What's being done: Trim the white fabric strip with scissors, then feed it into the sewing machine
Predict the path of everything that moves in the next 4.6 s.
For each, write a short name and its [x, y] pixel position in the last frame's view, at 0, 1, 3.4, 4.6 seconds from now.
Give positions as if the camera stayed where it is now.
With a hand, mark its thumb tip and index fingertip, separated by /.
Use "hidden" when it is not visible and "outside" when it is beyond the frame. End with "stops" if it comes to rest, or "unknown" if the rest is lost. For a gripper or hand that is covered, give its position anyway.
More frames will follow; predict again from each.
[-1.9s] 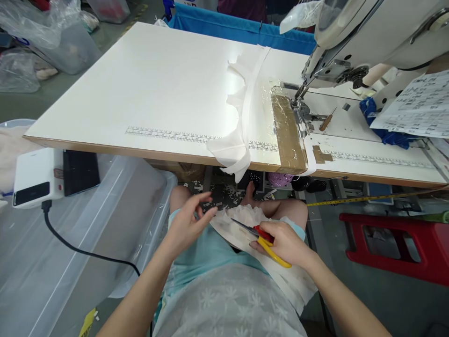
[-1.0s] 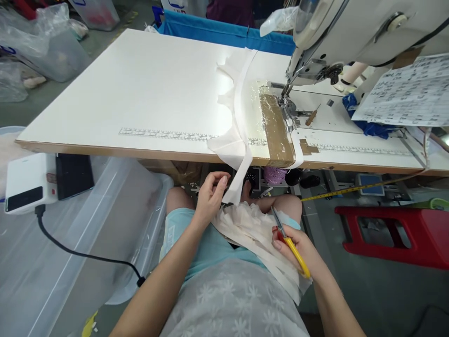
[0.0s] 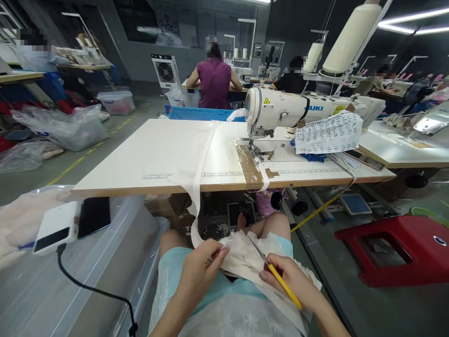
red and yellow handled scissors: [272, 270] [248, 254] [358, 250] [249, 242]
long white fabric strip: [194, 187] [196, 182] [210, 185] [225, 178]
left hand: [228, 248]/[226, 255] [220, 245]/[220, 258] [211, 152]/[208, 158] [220, 229]/[222, 240]
right hand: [256, 273]/[275, 275] [236, 268]/[254, 258] [335, 246]/[350, 268] [237, 251]/[254, 245]

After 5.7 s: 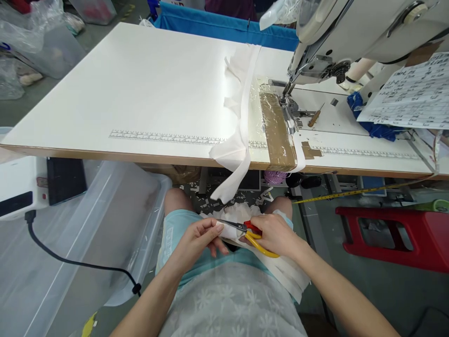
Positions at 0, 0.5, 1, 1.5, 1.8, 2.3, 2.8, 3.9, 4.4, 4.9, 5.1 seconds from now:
red and yellow handled scissors: [249, 232] [273, 246] [273, 248] [263, 242] [260, 242] [261, 242] [258, 243] [256, 238] [370, 258] [372, 302] [313, 268]
long white fabric strip: [240, 131] [236, 131] [185, 154] [187, 152] [187, 153] [187, 154] [188, 155] [188, 150] [181, 165] [215, 151] [220, 151]
left hand: [225, 224]/[223, 235] [217, 188]/[218, 192] [230, 239]/[235, 228] [237, 231]/[233, 238] [231, 225]/[229, 235] [232, 224]/[230, 235] [231, 225]/[229, 236] [241, 221]/[243, 224] [205, 112]/[196, 116] [219, 213]/[215, 221] [230, 227]/[230, 231]
right hand: [239, 237]/[260, 236] [258, 245]/[277, 248] [259, 248]/[275, 252] [250, 251]/[266, 248] [248, 256]/[266, 248] [247, 253]/[267, 247] [245, 253]/[269, 247] [245, 234]/[254, 239] [340, 248]/[337, 253] [355, 288]/[365, 296] [297, 267]/[304, 274]

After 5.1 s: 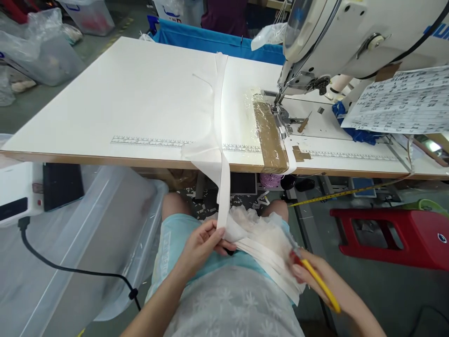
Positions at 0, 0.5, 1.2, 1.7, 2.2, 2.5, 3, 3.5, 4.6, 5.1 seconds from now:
red and yellow handled scissors: [307, 265] [252, 242] [244, 239] [255, 244] [289, 242] [273, 246] [262, 244] [259, 244] [257, 238] [371, 267]
long white fabric strip: [217, 154] [218, 159] [217, 158] [217, 127] [206, 145] [225, 152] [229, 152] [228, 152] [231, 149] [222, 165]
left hand: [228, 226]/[228, 232] [217, 234]/[220, 241] [218, 234]/[221, 242] [202, 204]/[197, 192] [199, 222]/[195, 220] [232, 237]/[235, 236] [235, 230]/[234, 237] [233, 228]/[230, 240] [245, 213]/[242, 220] unknown
right hand: [292, 264]/[300, 272] [241, 254]/[258, 243] [235, 249]/[254, 240] [242, 249]/[264, 244] [274, 242]/[285, 248] [259, 250]/[276, 252] [251, 254]/[266, 249] [247, 253]/[266, 246] [248, 238]/[261, 239] [340, 257]/[331, 268]

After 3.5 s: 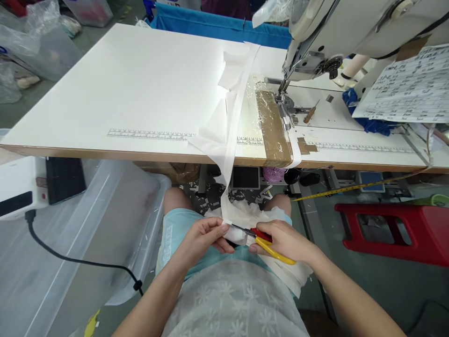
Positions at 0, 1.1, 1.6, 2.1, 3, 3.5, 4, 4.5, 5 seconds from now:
red and yellow handled scissors: [260, 240] [258, 234] [378, 266] [364, 288] [253, 232] [250, 229] [259, 234] [292, 239] [278, 244]
long white fabric strip: [227, 145] [231, 141] [221, 159] [228, 151] [224, 148] [224, 146] [226, 115] [211, 135] [207, 144]
left hand: [233, 224]/[230, 235] [245, 208]/[242, 215] unknown
right hand: [248, 248]/[268, 241] [249, 233]/[262, 235] [345, 255]/[335, 265] [349, 275]/[354, 280] [244, 240]/[264, 232] [240, 238]/[260, 232] [245, 238]/[268, 234] [276, 236]/[289, 243] [262, 250]/[281, 249]

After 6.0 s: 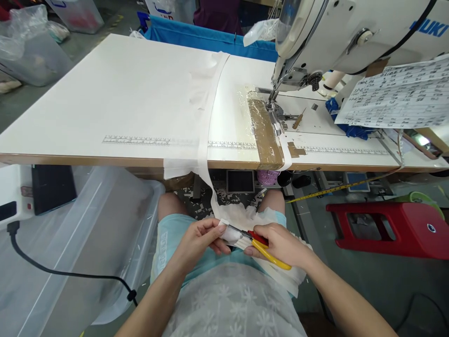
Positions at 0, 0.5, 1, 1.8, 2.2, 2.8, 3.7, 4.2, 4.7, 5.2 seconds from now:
red and yellow handled scissors: [257, 241] [251, 237] [268, 236] [427, 295] [340, 266] [256, 239] [246, 232] [242, 231] [259, 240] [269, 241]
long white fabric strip: [202, 153] [202, 152] [204, 136] [213, 161] [214, 168] [225, 155] [224, 152] [224, 146] [225, 130] [172, 153]
left hand: [230, 223]/[230, 234] [228, 223]/[225, 236] [227, 170]/[220, 164] [218, 118]/[207, 113] [205, 173]/[200, 174] [219, 228]/[219, 235] [216, 225]/[217, 234] [218, 224]/[216, 236] [215, 188]/[213, 186] [210, 231]/[213, 229]
right hand: [243, 252]/[267, 245] [239, 246]/[262, 240] [251, 229]/[264, 234] [389, 281]/[399, 306] unknown

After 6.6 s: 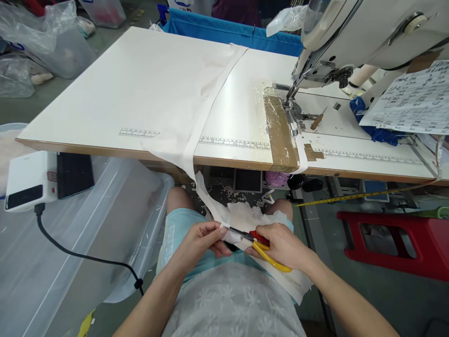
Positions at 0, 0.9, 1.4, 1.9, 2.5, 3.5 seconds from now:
red and yellow handled scissors: [258, 242] [264, 240] [308, 263] [352, 285] [257, 240] [248, 234]
long white fabric strip: [189, 154] [192, 152] [201, 161] [223, 152] stops
left hand: [230, 226]/[228, 239] [235, 196]/[232, 197] [219, 102]/[214, 111] [223, 222]/[222, 228] [222, 231]/[226, 235] [226, 230]/[225, 239]
right hand: [244, 251]/[269, 245] [249, 237]/[260, 241] unknown

